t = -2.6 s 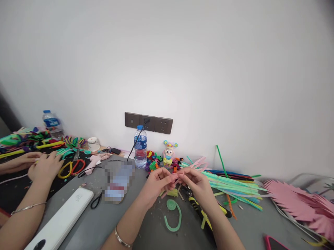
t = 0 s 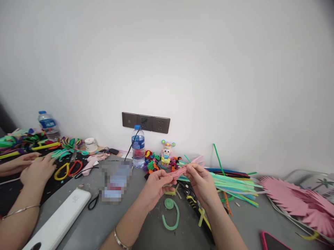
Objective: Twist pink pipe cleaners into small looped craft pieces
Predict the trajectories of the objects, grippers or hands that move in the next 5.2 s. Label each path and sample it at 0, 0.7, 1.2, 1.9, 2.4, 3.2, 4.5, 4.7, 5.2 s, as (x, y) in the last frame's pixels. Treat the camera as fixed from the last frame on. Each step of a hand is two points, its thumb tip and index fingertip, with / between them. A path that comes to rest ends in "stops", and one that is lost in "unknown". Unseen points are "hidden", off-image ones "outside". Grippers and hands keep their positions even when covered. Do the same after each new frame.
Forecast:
folded pink pipe cleaner piece: (177, 174) (179, 179) (179, 186) (169, 172) (169, 172) (172, 176) (174, 173) stops
left hand: (175, 177)/(168, 181) (179, 181)/(181, 184) (183, 187)/(181, 189) (171, 171)/(170, 173) (171, 171)/(170, 174) (170, 170)/(170, 173) (175, 175)/(175, 177) stops
right hand: (187, 166)/(186, 169) (180, 172)/(179, 176) (177, 174)/(179, 178) (172, 176)/(174, 180) (175, 173)/(178, 179) (176, 177)/(179, 182) (178, 173)/(177, 175) (178, 172)/(178, 175) (181, 173)/(180, 176)

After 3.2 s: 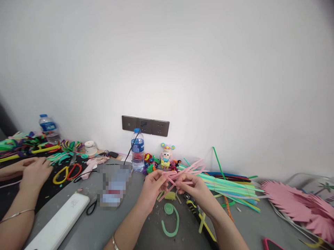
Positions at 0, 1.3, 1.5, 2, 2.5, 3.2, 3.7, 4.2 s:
folded pink pipe cleaner piece: (172, 181) (173, 177) (173, 176) (174, 178) (179, 183) (178, 179) (177, 179) (174, 179)
left hand: (169, 174)/(169, 177) (175, 180)/(174, 181) (174, 179)/(172, 181) (173, 179)/(174, 180) (182, 197)/(182, 201) (179, 186)/(174, 186) (174, 182)/(175, 181) (170, 180)/(171, 186)
right hand: (176, 182)/(179, 187) (177, 178)/(177, 179) (177, 176)/(177, 179) (180, 177)/(180, 180) (181, 182)/(181, 186) (180, 175)/(181, 178) (179, 173)/(179, 176) (179, 172)/(179, 175)

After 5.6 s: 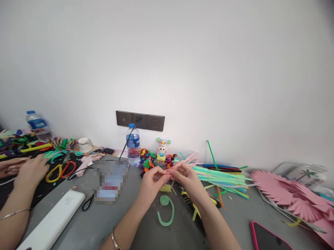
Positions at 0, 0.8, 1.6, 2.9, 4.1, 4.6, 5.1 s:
left hand: (170, 174)/(167, 179) (167, 170)/(164, 171) (165, 168)/(163, 168) (164, 167)/(163, 168) (170, 173)/(170, 174) (172, 176)/(172, 177) (173, 176)/(172, 182)
right hand: (171, 169)/(173, 171) (171, 169)/(175, 172) (172, 169)/(175, 172) (178, 164)/(181, 169) (182, 162)/(182, 169) stops

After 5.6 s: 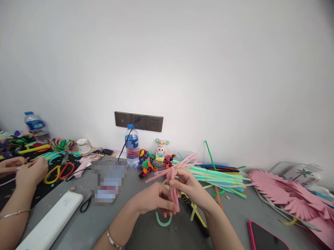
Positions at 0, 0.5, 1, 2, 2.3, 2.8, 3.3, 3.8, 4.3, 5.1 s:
folded pink pipe cleaner piece: (173, 190) (174, 182) (172, 176) (169, 173) (168, 174) (165, 173) (169, 177) (178, 194) (175, 189) (173, 181)
left hand: (180, 210)/(179, 212) (180, 193)/(177, 202) (173, 184)/(173, 201) (170, 173)/(173, 180) (167, 171)/(168, 172) (168, 171)/(173, 173) (173, 179)/(175, 188) (180, 196)/(180, 209) (178, 187)/(179, 196) (175, 181)/(175, 186)
right hand: (169, 180)/(174, 184) (170, 171)/(176, 177) (171, 167)/(175, 173) (173, 172)/(174, 174) (169, 174)/(173, 180) (166, 174)/(168, 183) (172, 178)/(175, 182) (178, 185)/(183, 188) (175, 178)/(178, 179) (175, 174)/(174, 179)

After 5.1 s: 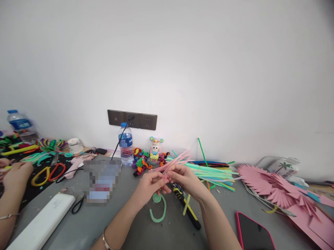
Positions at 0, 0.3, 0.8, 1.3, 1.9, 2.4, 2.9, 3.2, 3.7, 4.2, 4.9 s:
folded pink pipe cleaner piece: (166, 178) (168, 181) (160, 169) (158, 170) (159, 172) (160, 172) (160, 171) (155, 170) (151, 169) (152, 168) (159, 174)
long pink pipe cleaner: hidden hidden hidden hidden hidden hidden hidden (168, 168) (167, 169) (183, 164) (189, 155)
left hand: (168, 178)/(169, 183) (170, 181)/(171, 185) (161, 169)/(159, 176) (160, 171)/(157, 179) (160, 174)/(160, 181) (162, 175)/(163, 181) (162, 174)/(164, 175) (160, 170)/(158, 172) (158, 169)/(156, 170) (158, 169)/(158, 169) (168, 181)/(167, 178)
right hand: (167, 172)/(167, 176) (169, 176)/(170, 183) (163, 166)/(162, 165) (160, 170)/(157, 169) (161, 171)/(160, 173) (162, 171)/(161, 174) (163, 170)/(162, 172) (161, 176)/(160, 178) (159, 179)/(156, 180) (180, 158)/(179, 150) (178, 158)/(170, 165)

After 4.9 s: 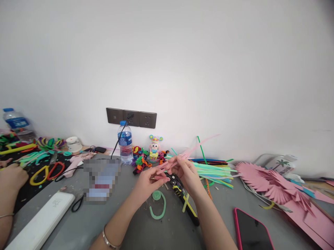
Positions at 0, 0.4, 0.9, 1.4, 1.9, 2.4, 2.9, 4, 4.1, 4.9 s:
folded pink pipe cleaner piece: (159, 172) (156, 170) (156, 172) (157, 174) (161, 177) (164, 180) (167, 187) (167, 198) stops
long pink pipe cleaner: (189, 153) (190, 159) (192, 162) (191, 162) (184, 164) (181, 163) (177, 163) (195, 170) (193, 169) (179, 154)
left hand: (168, 179)/(166, 176) (162, 172)/(160, 170) (161, 173)/(161, 173) (162, 174)/(163, 173) (164, 177)/(167, 177) (167, 181)/(170, 182) (172, 189)/(172, 190) (162, 168)/(161, 171) (162, 168)/(161, 172) (171, 187)/(169, 194)
right hand: (178, 156)/(169, 163) (166, 164)/(167, 166) (166, 167)/(168, 167) (166, 170)/(166, 171) (170, 173)/(170, 176) (172, 178)/(171, 182) (174, 187)/(174, 190) (162, 171)/(164, 173) (162, 171)/(164, 173) (169, 173)/(169, 174)

